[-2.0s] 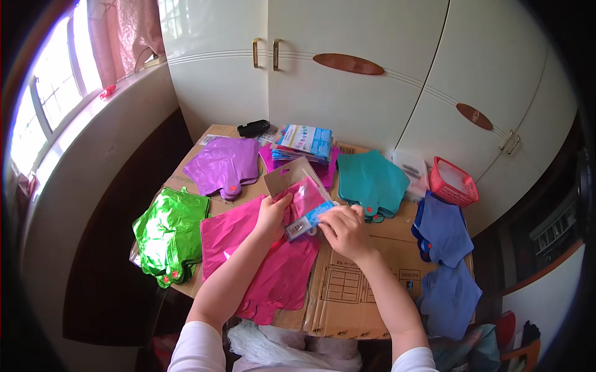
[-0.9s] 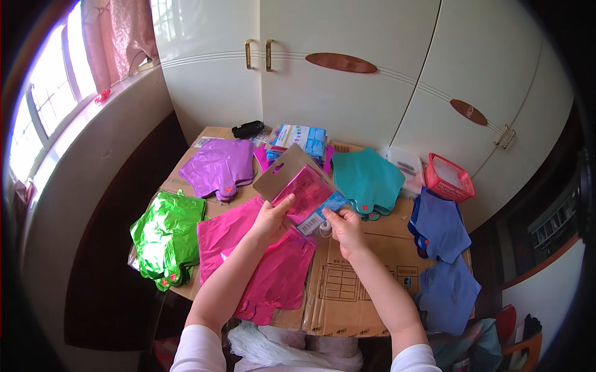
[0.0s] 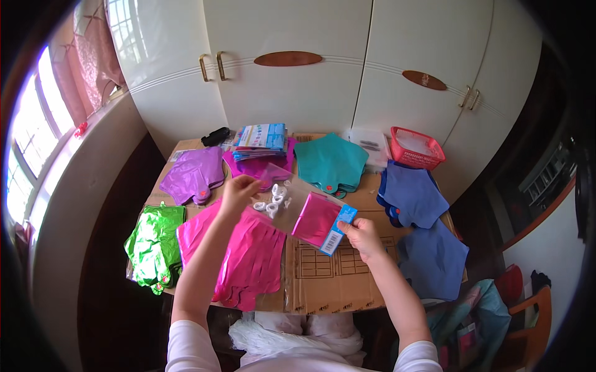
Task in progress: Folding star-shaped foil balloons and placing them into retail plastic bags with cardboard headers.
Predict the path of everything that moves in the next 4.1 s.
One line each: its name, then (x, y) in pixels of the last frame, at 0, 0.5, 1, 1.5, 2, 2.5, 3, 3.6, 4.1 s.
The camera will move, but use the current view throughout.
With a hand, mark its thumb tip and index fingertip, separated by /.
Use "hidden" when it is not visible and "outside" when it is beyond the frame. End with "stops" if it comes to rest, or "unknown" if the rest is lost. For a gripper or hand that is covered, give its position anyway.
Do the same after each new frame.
folded pink, blue and green foil balloon bundle: (316, 219) (347, 245) (358, 247) (358, 247) (343, 249) (372, 211) (367, 260) (363, 281) (345, 279)
cardboard backing card with blue barcode label: (319, 219) (345, 242) (348, 245) (348, 245) (348, 245) (350, 244) (335, 225) (362, 222) (361, 218)
clear plastic retail bag: (277, 195) (234, 191) (259, 180) (199, 181) (225, 205) stops
thin pale plastic straw: hidden hidden hidden (343, 206) (386, 219) stops
small white ribbon coil: hidden hidden hidden hidden hidden (337, 236) (322, 219) (350, 213) (351, 209)
left hand: (260, 182)/(259, 184) (216, 181)/(215, 183) (233, 176)/(233, 178) (189, 175)/(190, 178) (252, 220)/(250, 203) (331, 274)/(342, 257) (315, 253)/(320, 242) (350, 239)/(353, 231) (315, 261)/(323, 261)
right hand: (338, 222)/(339, 228) (368, 264)/(364, 279) (305, 223)/(312, 208) (355, 218)/(356, 214) (344, 250)/(341, 225) (369, 214)/(372, 204) (365, 273)/(373, 268) (359, 291)/(368, 288) (351, 280)/(348, 273)

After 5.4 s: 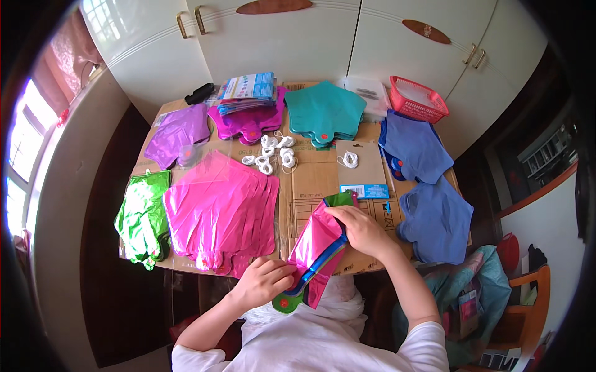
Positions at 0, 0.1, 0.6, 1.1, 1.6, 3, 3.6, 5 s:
folded pink, blue and green foil balloon bundle: (318, 249) (317, 251) (295, 256) (293, 251) (297, 247) (306, 245) (313, 243) (305, 241)
left hand: (287, 285)/(290, 279) (284, 285)/(287, 278) (271, 279)/(257, 247) (269, 290)/(240, 270) (298, 288)/(306, 289) (304, 287)/(313, 286) (307, 283)/(317, 281) (282, 275)/(287, 269)
right hand: (346, 223)/(329, 208) (344, 220)/(321, 207) (293, 209)/(299, 201) (317, 225)/(308, 217) (331, 235)/(314, 234) (316, 213)/(328, 184) (312, 174)/(317, 175) (296, 236)/(291, 208)

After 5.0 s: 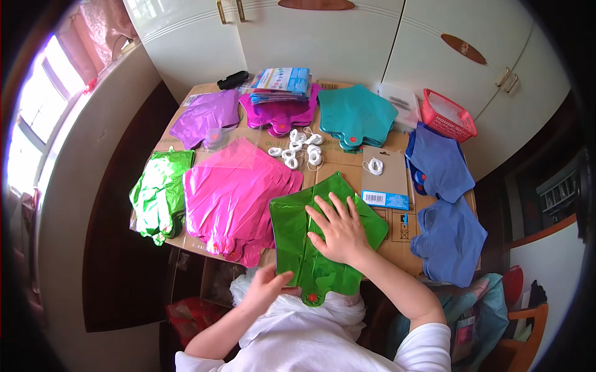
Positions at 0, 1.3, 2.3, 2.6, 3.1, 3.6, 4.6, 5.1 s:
folded pink, blue and green foil balloon bundle: (319, 240) (329, 240) (324, 239) (327, 239) (334, 243) stops
left hand: (291, 271)/(296, 266) (295, 244)/(288, 243) (291, 252)/(282, 237) (294, 254)/(284, 252) (308, 262)/(306, 253) (299, 279)/(295, 264) (310, 271)/(318, 218) (315, 273)/(320, 216)
right hand: (311, 234)/(310, 206) (307, 233)/(303, 203) (302, 250)/(303, 202) (301, 251)/(303, 201) (318, 219)/(318, 207) (320, 213)/(327, 212) (331, 212)/(333, 210) (332, 212)/(334, 206)

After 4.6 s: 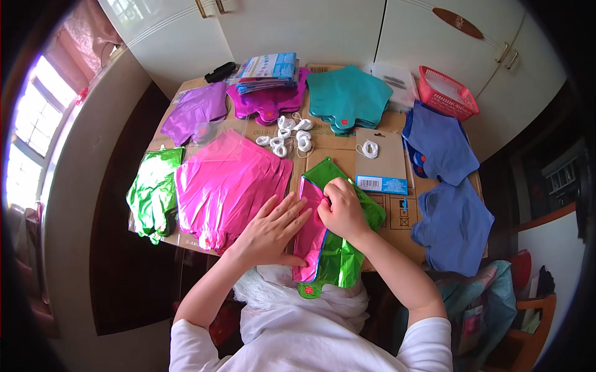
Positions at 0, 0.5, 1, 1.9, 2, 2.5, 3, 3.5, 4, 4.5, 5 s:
folded pink, blue and green foil balloon bundle: (331, 234) (330, 235) (331, 225) (331, 222) (333, 222) (336, 227) (336, 211) (328, 212) (322, 206) stops
left hand: (305, 264)/(311, 207) (311, 265)/(314, 205) (310, 249)/(312, 201) (302, 256)/(319, 196) (302, 261)/(323, 197) (300, 267)/(334, 213) (319, 254)/(331, 193) (321, 260)/(332, 195) (320, 193)/(311, 185) (311, 191)/(304, 184) (307, 199)/(298, 188)
right hand: (325, 200)/(327, 198) (326, 201)/(328, 194) (320, 236)/(320, 220) (321, 237)/(322, 220) (321, 238)/(322, 220) (364, 208)/(372, 200) (357, 178)/(365, 171) (345, 231)/(355, 211) (331, 236)/(329, 212) (329, 239)/(323, 219) (328, 239)/(322, 218)

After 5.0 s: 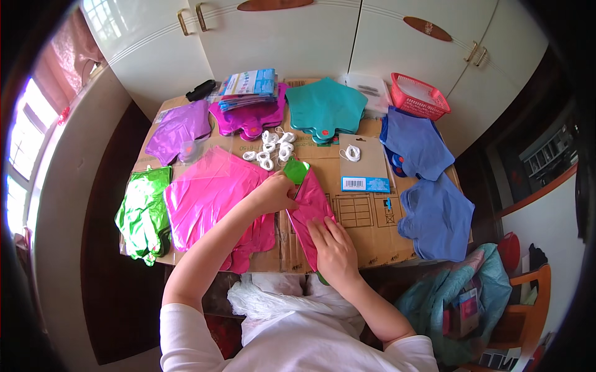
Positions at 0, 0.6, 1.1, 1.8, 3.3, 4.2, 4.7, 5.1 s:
left hand: (295, 208)/(286, 199) (300, 197)/(306, 189) (318, 210)/(321, 192) (318, 201)/(308, 168) (308, 192)/(297, 160) (297, 210)/(276, 210) (300, 215)/(289, 217) (296, 215)/(285, 209)
right hand: (321, 243)/(313, 224) (319, 245)/(312, 227) (318, 247)/(311, 229) (331, 273)/(330, 251) (319, 236)/(320, 231) (318, 237)/(305, 223) stops

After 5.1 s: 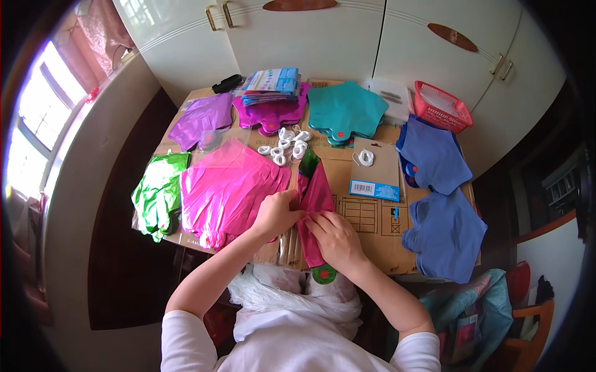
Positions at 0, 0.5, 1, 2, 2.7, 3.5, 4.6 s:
folded pink, blue and green foil balloon bundle: (317, 206) (313, 202) (314, 210) (326, 237) (329, 237) (324, 240) (330, 215)
left hand: (302, 213)/(293, 205) (300, 212)/(288, 206) (301, 214)/(292, 210) (294, 232)/(307, 213) (293, 237)/(309, 216) (299, 266)/(311, 235) (311, 205)/(311, 205)
right hand: (318, 235)/(311, 220) (318, 224)/(317, 211) (321, 223)/(324, 211) (334, 208)/(326, 200) (338, 212)/(326, 207) (339, 271)/(324, 230) (342, 202)/(346, 199)

